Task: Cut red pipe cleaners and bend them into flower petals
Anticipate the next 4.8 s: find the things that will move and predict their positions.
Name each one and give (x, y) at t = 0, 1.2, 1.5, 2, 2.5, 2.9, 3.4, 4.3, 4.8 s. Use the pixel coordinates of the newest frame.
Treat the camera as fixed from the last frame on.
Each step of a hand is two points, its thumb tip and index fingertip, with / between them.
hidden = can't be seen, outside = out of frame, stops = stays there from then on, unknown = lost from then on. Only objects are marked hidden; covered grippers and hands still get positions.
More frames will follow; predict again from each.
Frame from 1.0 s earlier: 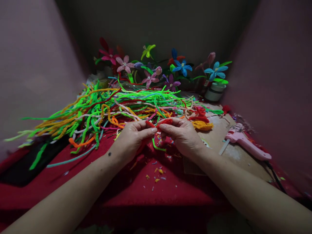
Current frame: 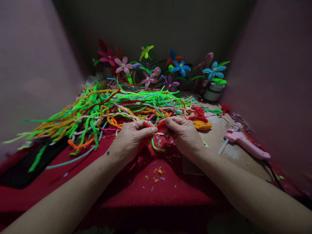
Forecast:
red pipe cleaner petal: (160, 125) (158, 126) (158, 126) (161, 122) (162, 124) (165, 124) (165, 125) (166, 122) (165, 125)
left hand: (160, 129)/(155, 133) (158, 129)/(154, 133) (159, 128)/(154, 132) (159, 128)/(158, 130) (160, 130)/(159, 131) (158, 134)/(161, 136) (160, 135)/(158, 139) (155, 125)/(157, 131) (160, 137)/(159, 149)
right hand: (165, 119)/(163, 126) (164, 119)/(165, 125) (164, 119)/(164, 127) (159, 125)/(159, 127) (159, 127)/(160, 133) (159, 129)/(164, 134) (159, 130)/(162, 135) (160, 128)/(165, 133) (158, 129)/(161, 133)

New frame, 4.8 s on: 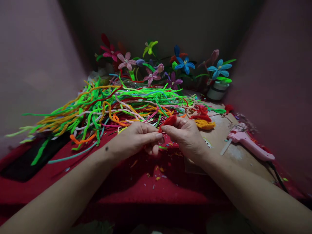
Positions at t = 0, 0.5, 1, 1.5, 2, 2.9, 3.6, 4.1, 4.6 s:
red pipe cleaner petal: (168, 122) (165, 119) (158, 127) (159, 131) (159, 128) (159, 144) (162, 124) (161, 132) (162, 125)
left hand: (163, 135)/(162, 147) (165, 135)/(161, 129) (159, 129)/(161, 134) (159, 126)/(160, 129) (158, 122)/(159, 123) (158, 129)/(156, 134) (165, 131)/(161, 137) (165, 136)/(161, 146) (156, 131)/(156, 135)
right hand: (161, 126)/(164, 131) (160, 126)/(158, 128) (154, 135)/(161, 143) (155, 139)/(163, 146) (157, 135)/(164, 141) (156, 136)/(161, 143) (162, 124)/(163, 130) (167, 118)/(164, 123) (167, 119)/(165, 123)

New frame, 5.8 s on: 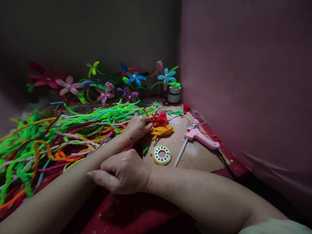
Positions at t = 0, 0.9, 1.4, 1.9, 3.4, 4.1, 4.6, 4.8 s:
red pipe cleaner petal: (155, 120) (155, 112) (158, 114) (158, 112) (153, 105) (157, 113) (159, 117) (159, 117)
left hand: (152, 123)/(152, 126) (151, 116)/(151, 121) (154, 118)/(153, 124) (153, 114)/(154, 117) (152, 113)/(153, 116) (154, 119)/(154, 118) (124, 125)/(128, 126) (97, 143)/(104, 143)
right hand: (86, 180)/(109, 181) (80, 183)/(108, 182) (80, 184)/(109, 182) (80, 183)/(108, 182) (82, 185)/(109, 184) (84, 182)/(109, 184) (92, 176)/(113, 185) (94, 176)/(113, 185)

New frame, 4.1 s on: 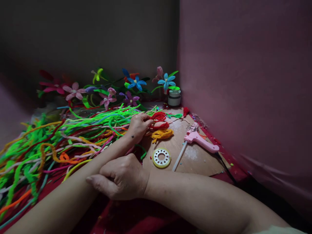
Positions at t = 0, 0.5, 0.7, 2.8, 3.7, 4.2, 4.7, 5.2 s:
long red pipe cleaner: hidden hidden (66, 123) (84, 112) (83, 107) (82, 105) (24, 87) (106, 137)
left hand: (154, 122)/(154, 122) (125, 129)/(128, 129) (98, 146)/(106, 146) (79, 121)/(86, 118) unknown
right hand: (86, 184)/(109, 186) (93, 177)/(112, 187) (95, 178)/(113, 187) (99, 177)/(115, 185) (97, 180)/(113, 186) (96, 180)/(112, 187) (95, 178)/(114, 184) (115, 135)/(112, 137)

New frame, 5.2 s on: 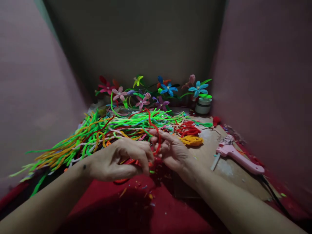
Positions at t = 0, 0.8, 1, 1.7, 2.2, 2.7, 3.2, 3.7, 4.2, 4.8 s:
long red pipe cleaner: (157, 133) (162, 137) (155, 135) (138, 129) (121, 141) (115, 147) (115, 142) (135, 122) (138, 118) (143, 121)
scissors with red and yellow handles: (128, 162) (128, 162) (128, 162) (128, 162) (128, 162) (128, 162) (128, 162) (133, 160) (131, 154) (130, 149)
left hand: (143, 170)/(152, 183) (145, 142)/(148, 142) (133, 144)/(134, 129) (98, 133)/(98, 126) (137, 145)/(139, 134) (139, 149)/(140, 144) (134, 140)/(138, 143) (128, 164)/(127, 161) (119, 164)/(126, 155) (127, 160)/(136, 151)
right hand: (157, 133)/(153, 134) (171, 133)/(169, 131) (170, 128)/(170, 128) (162, 130)/(166, 130) (153, 140)/(153, 141) (147, 147)/(145, 151) (141, 163)/(146, 161) (152, 143)/(152, 143) stops

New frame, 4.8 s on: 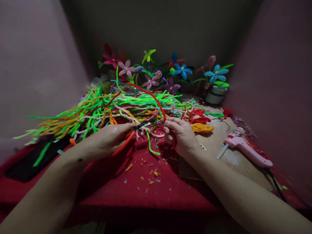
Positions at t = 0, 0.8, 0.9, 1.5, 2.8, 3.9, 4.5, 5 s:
long red pipe cleaner: (155, 99) (152, 103) (151, 102) (148, 102) (149, 99) (135, 99) (140, 98) (143, 105)
scissors with red and yellow handles: (137, 127) (144, 128) (144, 128) (146, 127) hidden (144, 140) stops
left hand: (134, 137)/(144, 130) (134, 134)/(143, 122) stops
right hand: (165, 122)/(164, 122) (163, 124)/(162, 122) (163, 125)/(162, 123) (162, 127)/(164, 132) (164, 122)/(163, 124) (149, 134)/(149, 142) (149, 140)/(149, 149) (150, 136)/(151, 137)

